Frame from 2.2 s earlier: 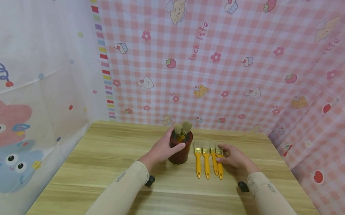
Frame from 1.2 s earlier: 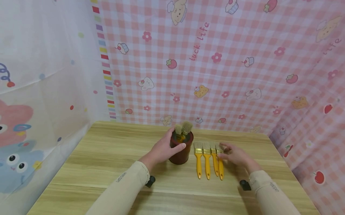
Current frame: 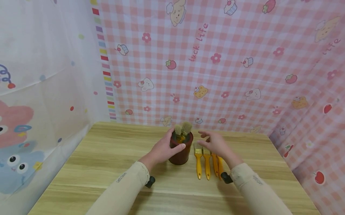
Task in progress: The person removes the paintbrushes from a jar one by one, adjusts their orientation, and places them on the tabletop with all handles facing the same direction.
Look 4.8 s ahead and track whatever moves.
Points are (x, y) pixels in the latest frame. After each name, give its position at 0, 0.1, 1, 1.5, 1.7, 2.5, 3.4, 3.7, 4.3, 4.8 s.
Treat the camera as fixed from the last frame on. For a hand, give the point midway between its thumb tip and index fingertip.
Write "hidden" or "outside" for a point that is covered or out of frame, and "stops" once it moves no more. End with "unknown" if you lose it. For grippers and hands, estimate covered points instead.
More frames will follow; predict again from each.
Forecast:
wide yellow-handled paintbrush: (183, 136) (183, 136) (183, 134) (198, 116) (217, 113) (233, 157) (228, 160) stops
right hand: (195, 135) (193, 134) (182, 133) (202, 108) (223, 103) (231, 143) (227, 148) stops

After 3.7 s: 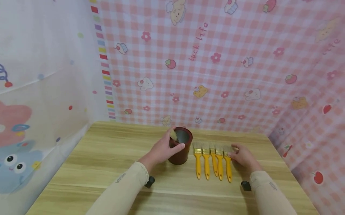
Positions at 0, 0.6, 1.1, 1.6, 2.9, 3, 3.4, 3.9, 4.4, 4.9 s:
right hand: (226, 148) (227, 147) (226, 148) (227, 148) (205, 135) (200, 135) (191, 137) (188, 141) (185, 145) (183, 148)

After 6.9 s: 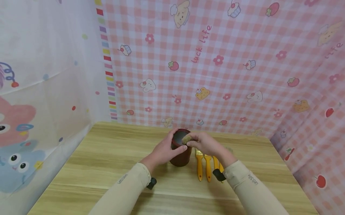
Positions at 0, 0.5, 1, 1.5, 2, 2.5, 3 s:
yellow-handled paintbrush: (185, 141) (207, 122) (239, 155) (238, 166) stops
right hand: (183, 142) (207, 115) (236, 138) (234, 153) (234, 151) stops

